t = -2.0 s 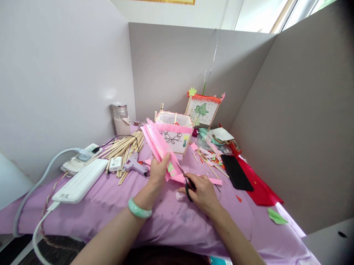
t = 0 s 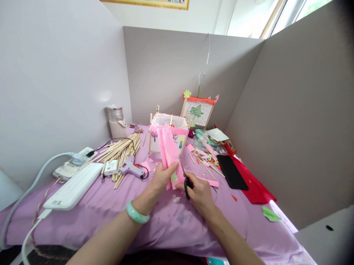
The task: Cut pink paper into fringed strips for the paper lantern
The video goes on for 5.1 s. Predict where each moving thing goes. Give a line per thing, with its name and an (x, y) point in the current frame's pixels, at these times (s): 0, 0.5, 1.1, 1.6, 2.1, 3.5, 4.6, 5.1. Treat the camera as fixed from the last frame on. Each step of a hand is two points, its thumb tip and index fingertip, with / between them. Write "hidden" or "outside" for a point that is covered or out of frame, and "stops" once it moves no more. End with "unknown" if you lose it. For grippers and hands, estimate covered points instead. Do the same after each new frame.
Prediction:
black-handled scissors: (186, 180) (188, 179) (189, 181) (189, 188) stops
long folded pink paper with green patch: (170, 156) (171, 156) (172, 157) (175, 159) (181, 163) (173, 189) (165, 158) (166, 165)
left hand: (179, 163)/(179, 161) (180, 163)/(179, 163) (178, 164)/(177, 164) (180, 166)/(177, 167) (181, 169)/(181, 170) (189, 165)/(189, 168) (159, 144)/(160, 145) (170, 162)/(171, 157)
right hand: (181, 181)/(182, 176) (183, 180)/(184, 176) (192, 184)/(189, 176) (193, 182)/(189, 183) (186, 170)/(184, 173) (196, 160)/(194, 161) (177, 176)/(176, 175) (186, 177)/(179, 175)

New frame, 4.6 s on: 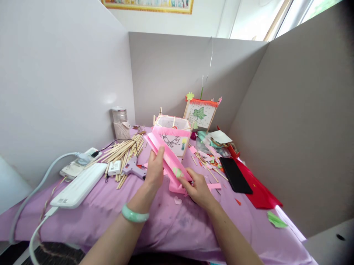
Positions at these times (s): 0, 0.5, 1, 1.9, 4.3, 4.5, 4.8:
black-handled scissors: (193, 191) (193, 191) (193, 191) (193, 191) (225, 181) (222, 182) (219, 184)
long folded pink paper with green patch: (168, 159) (168, 167) (187, 184) (184, 166) (172, 184) (172, 184) (176, 184)
left hand: (162, 145)/(163, 146) (173, 164)/(174, 158) (187, 188)/(186, 191) (164, 173)/(160, 184) unknown
right hand: (179, 177)/(178, 176) (188, 179)/(181, 177) (195, 165)/(193, 171) (205, 163)/(204, 166) (216, 184)/(215, 189) (213, 184)/(212, 190) (215, 186)/(212, 190)

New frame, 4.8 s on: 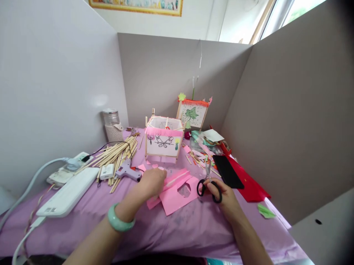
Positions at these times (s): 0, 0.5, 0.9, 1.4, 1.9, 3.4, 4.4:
black-handled scissors: (209, 182) (200, 177) (193, 179) (198, 171) (191, 167) (197, 173) (193, 178)
long folded pink paper with green patch: (170, 184) (164, 196) (170, 203) (172, 211) (167, 204) (171, 205) (171, 205)
left hand: (160, 179)/(161, 178) (154, 192)/(161, 193) (161, 198)/(161, 206) (163, 220)/(165, 227) (171, 216)/(176, 220) (181, 180)/(176, 169) (160, 159)/(163, 158)
right hand: (207, 183)/(205, 188) (196, 180)/(195, 180) (192, 183)/(191, 186) (196, 174)/(194, 178) (191, 172)/(191, 170) (198, 174)/(195, 161) (198, 184)/(193, 171)

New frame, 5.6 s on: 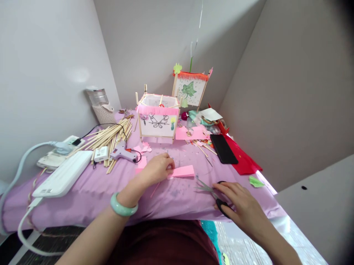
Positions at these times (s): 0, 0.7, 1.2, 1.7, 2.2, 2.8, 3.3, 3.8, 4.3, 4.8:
black-handled scissors: (213, 193) (209, 187) (214, 178) (206, 181) (204, 181) (205, 182) (205, 183) (204, 186) (204, 188) (202, 189)
left hand: (170, 170)/(173, 171) (181, 171)/(183, 170) (179, 172)/(185, 167) (180, 173)/(186, 169) (182, 172)/(183, 171) (185, 173)/(183, 173) stops
right hand: (222, 201)/(213, 187) (216, 191)/(207, 181) (223, 183)/(212, 175) (218, 186)/(203, 179) (214, 187)/(201, 179) (214, 188)/(200, 180) (215, 189)/(198, 180) (215, 192)/(200, 183) (213, 197)/(200, 186) (210, 198)/(199, 187)

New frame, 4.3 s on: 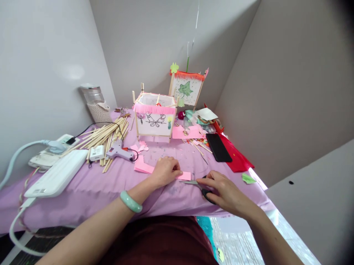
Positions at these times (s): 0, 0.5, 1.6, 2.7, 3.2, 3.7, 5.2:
long folded pink paper with green patch: (163, 172) (163, 171) (163, 173) (164, 171) (165, 172) (165, 172) (168, 159)
left hand: (180, 172)/(177, 172) (181, 172)/(178, 173) (181, 174)/(179, 175) (183, 169)/(182, 171) (182, 170)/(181, 171) (183, 171)/(180, 173) (167, 160)/(166, 157)
right hand: (207, 193)/(195, 183) (205, 194)/(194, 184) (207, 197)/(193, 186) (208, 186)/(195, 178) (210, 191)/(197, 182) (210, 192)/(195, 183) (206, 185)/(193, 188)

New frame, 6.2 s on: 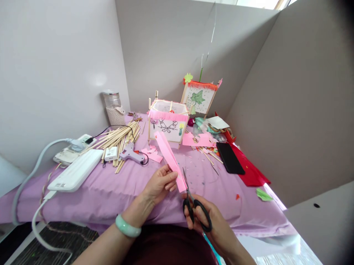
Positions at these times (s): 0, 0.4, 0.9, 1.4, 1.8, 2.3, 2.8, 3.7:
black-handled scissors: (190, 199) (190, 203) (190, 203) (188, 203) (189, 203) (190, 202) (190, 203) (194, 205)
long folded pink paper with green patch: (171, 162) (170, 161) (172, 162) (170, 163) (170, 164) (169, 165) (171, 166) (171, 170)
left hand: (179, 173)/(177, 171) (178, 174)/(178, 171) (179, 176)/(182, 174) (179, 177)/(179, 177) (179, 179)/(179, 180) (179, 181)/(179, 183) (174, 172)/(177, 173) (175, 175)/(176, 182)
right hand: (195, 205)/(182, 200) (193, 209)/(182, 203) (191, 211)/(182, 205) (190, 213)/(183, 210) (190, 213)/(190, 204) (192, 211)/(185, 199) (187, 211)/(186, 198) (201, 221)/(188, 199)

